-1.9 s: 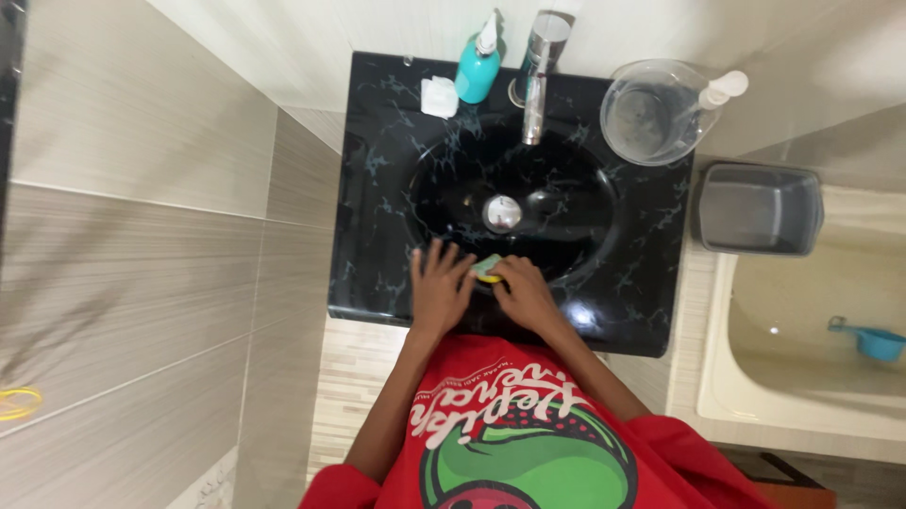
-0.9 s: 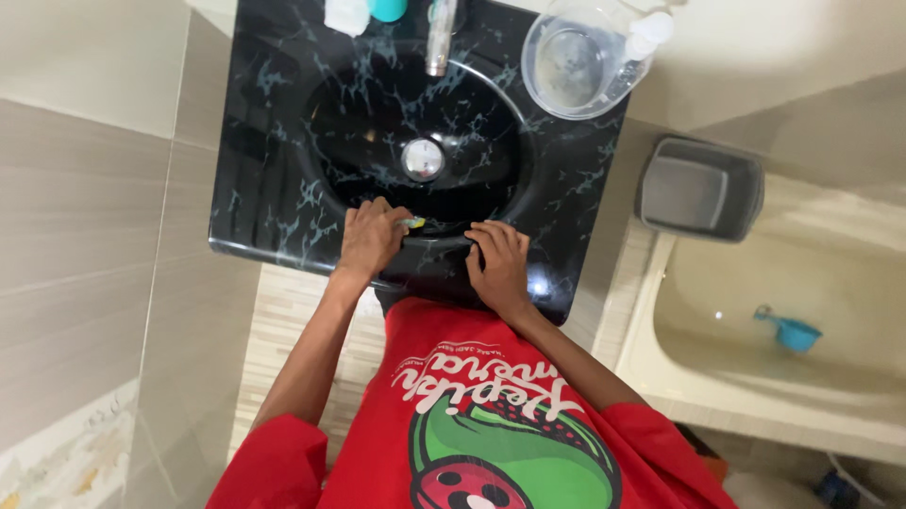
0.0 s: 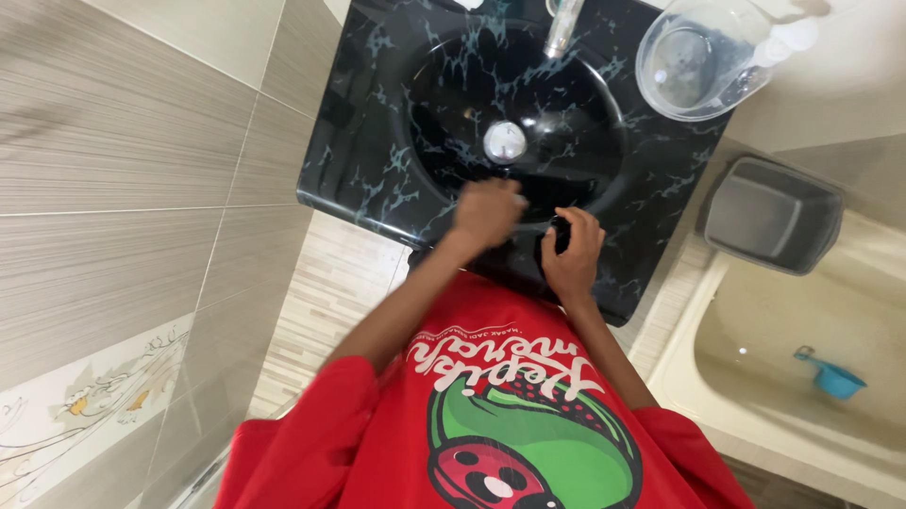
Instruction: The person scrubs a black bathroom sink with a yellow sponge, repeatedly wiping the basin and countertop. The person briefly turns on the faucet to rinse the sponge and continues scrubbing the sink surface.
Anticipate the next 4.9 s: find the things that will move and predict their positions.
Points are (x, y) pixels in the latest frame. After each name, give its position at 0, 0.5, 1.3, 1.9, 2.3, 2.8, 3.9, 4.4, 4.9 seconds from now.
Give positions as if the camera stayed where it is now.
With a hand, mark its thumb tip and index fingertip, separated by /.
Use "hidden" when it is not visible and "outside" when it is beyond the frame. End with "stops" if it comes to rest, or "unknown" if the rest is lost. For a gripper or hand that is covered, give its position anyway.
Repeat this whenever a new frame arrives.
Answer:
yellow and green sponge: (515, 199) (435, 145) (458, 192) (448, 196) (498, 222) (415, 170) (426, 181) (471, 203) (439, 157)
left hand: (519, 203)/(508, 197) (441, 151)/(433, 148) (458, 195)/(457, 185) (446, 212)/(451, 194) (499, 228)/(502, 209) (393, 171)/(393, 148) stops
right hand: (551, 231)/(560, 210) (558, 223)/(562, 205) (549, 220)/(561, 201) (462, 215)/(465, 194) (507, 227)/(508, 212) (414, 184)/(419, 159) (431, 187)/(443, 184) (475, 205)/(485, 203) (446, 160)/(452, 161)

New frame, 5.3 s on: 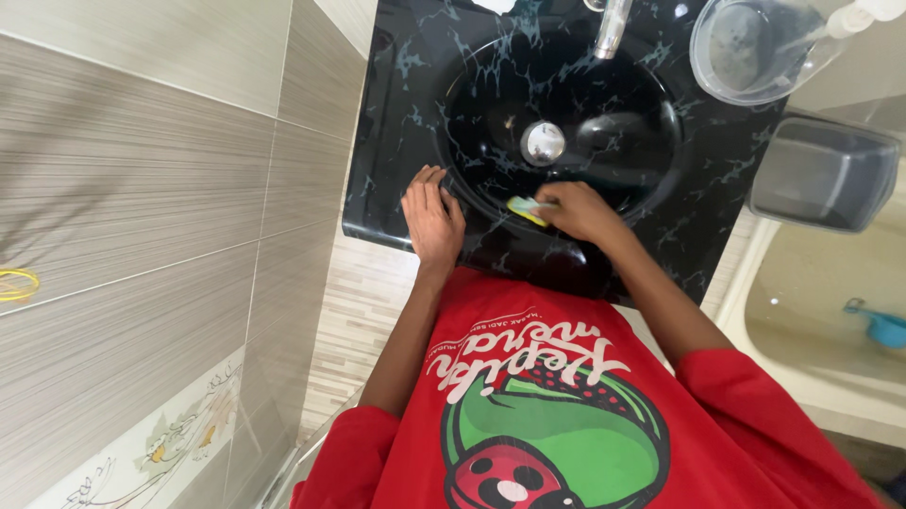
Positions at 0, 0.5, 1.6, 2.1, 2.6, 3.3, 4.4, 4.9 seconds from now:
yellow and green sponge: (529, 209) (513, 209) (583, 214) (540, 189) (503, 173) (534, 175) (638, 160) (553, 187)
left hand: (442, 191)/(441, 171) (466, 190)/(457, 167) (580, 223)/(575, 200) (547, 194)/(530, 174) (507, 177)/(496, 157) (527, 201)/(521, 179) (649, 185)/(632, 150) (549, 198)/(539, 191)
right hand: (534, 211)/(537, 206) (523, 220)/(524, 206) (608, 235)/(618, 211) (637, 240)/(642, 214) (644, 238)/(648, 213) (648, 238)/(648, 217) (659, 238)/(657, 221) (662, 235)/(658, 220)

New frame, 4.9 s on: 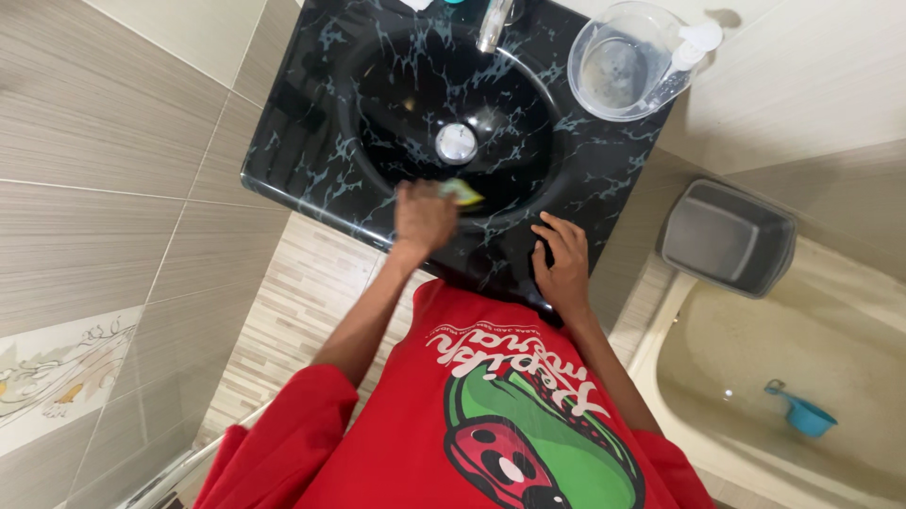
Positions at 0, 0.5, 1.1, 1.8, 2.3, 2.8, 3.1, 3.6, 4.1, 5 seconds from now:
yellow and green sponge: (459, 194) (470, 202) (526, 189) (533, 187) (516, 198) (488, 205) (518, 200) (532, 189) (529, 191) (458, 204)
left hand: (452, 202)/(447, 197) (450, 210)/(463, 200) (522, 215)/(523, 187) (534, 203)/(530, 186) (505, 214)/(511, 201) (477, 216)/(482, 204) (507, 216)/(517, 201) (513, 217)/(525, 201) (515, 224)/(521, 200) (449, 215)/(449, 210)
right hand: (538, 243)/(535, 228) (538, 243)/(535, 228) (539, 244)/(536, 227) (540, 246)/(536, 229) (541, 244)/(538, 230) (543, 244)/(539, 235) (542, 244)/(547, 222) (531, 213)/(534, 190) (528, 214)/(536, 204) outside

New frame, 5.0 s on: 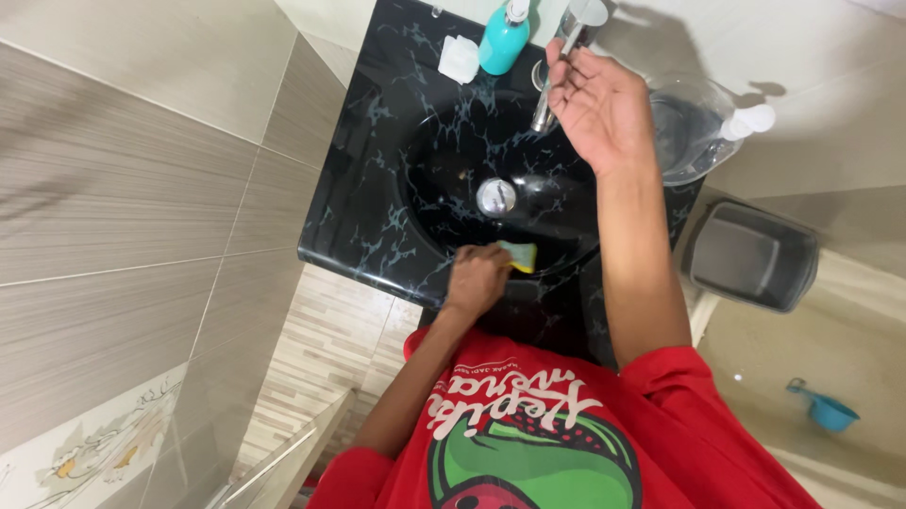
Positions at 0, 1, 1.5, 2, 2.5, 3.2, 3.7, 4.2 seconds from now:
yellow and green sponge: (518, 256) (481, 233) (481, 231) (482, 232) (487, 237) (522, 146) (528, 183) (521, 240)
left hand: (509, 268)/(509, 263) (476, 245)/(474, 239) (478, 243)/(475, 239) (480, 245)/(477, 240) (483, 246)/(480, 240) (467, 241)/(461, 239) stops
right hand: (587, 51)/(562, 43) (610, 51)/(589, 70) (560, 45)/(546, 58) (549, 75)/(533, 96) (539, 179)/(536, 181) (524, 152)/(527, 148) (541, 196)/(533, 176) (525, 254)/(529, 228)

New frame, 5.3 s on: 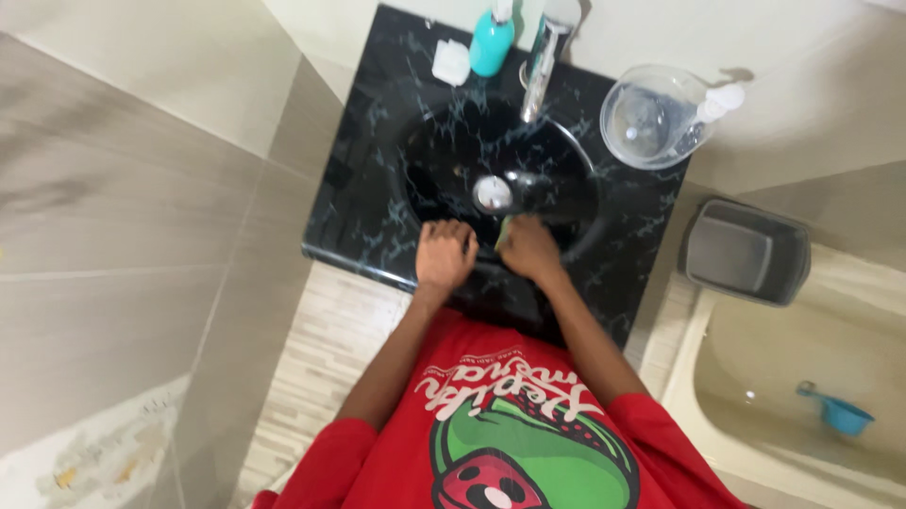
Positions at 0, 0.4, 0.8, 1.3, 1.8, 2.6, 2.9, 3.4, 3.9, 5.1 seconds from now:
yellow and green sponge: (505, 233) (504, 243) (458, 247) (422, 163) (458, 248) (468, 239) (451, 215) (465, 229) (485, 235) (491, 259)
left hand: (475, 236)/(467, 235) (471, 248)/(464, 242) (409, 228)/(411, 215) (397, 218)/(395, 188) (396, 218)/(396, 201) (406, 217)/(405, 199) (405, 212)/(407, 198) (421, 206)/(416, 207) (418, 206)/(415, 206) (493, 247)/(479, 240)
right hand: (504, 243)/(509, 235) (502, 257)/(508, 243) (464, 256)/(462, 244) (425, 168)/(427, 159) (461, 258)/(459, 248) (457, 256)/(469, 238) (426, 233)/(436, 210) (457, 238)/(465, 223) (483, 243)/(484, 224) (491, 275)/(488, 235)

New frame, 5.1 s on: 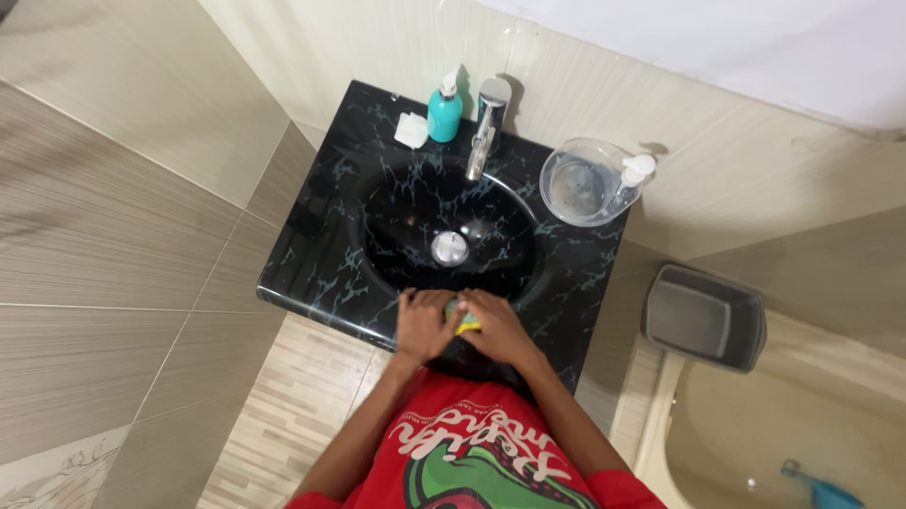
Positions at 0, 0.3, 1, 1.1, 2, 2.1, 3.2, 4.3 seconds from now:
yellow and green sponge: (463, 317) (469, 314) (460, 303) (410, 288) (399, 279) (443, 293) (414, 280) (446, 293)
left hand: (464, 304)/(452, 298) (467, 318)/(461, 300) (465, 310)/(460, 294) (419, 295)/(414, 281) (402, 271)/(395, 266) (444, 308)/(419, 319) (427, 291)/(421, 279) (459, 308)/(445, 295)
right hand: (463, 334)/(462, 294) (473, 346)/(480, 288) (506, 297)/(504, 291) (506, 298)/(504, 291) (503, 296)/(502, 290) (504, 295)/(502, 288) (509, 294)/(506, 289) (508, 292)/(509, 271)

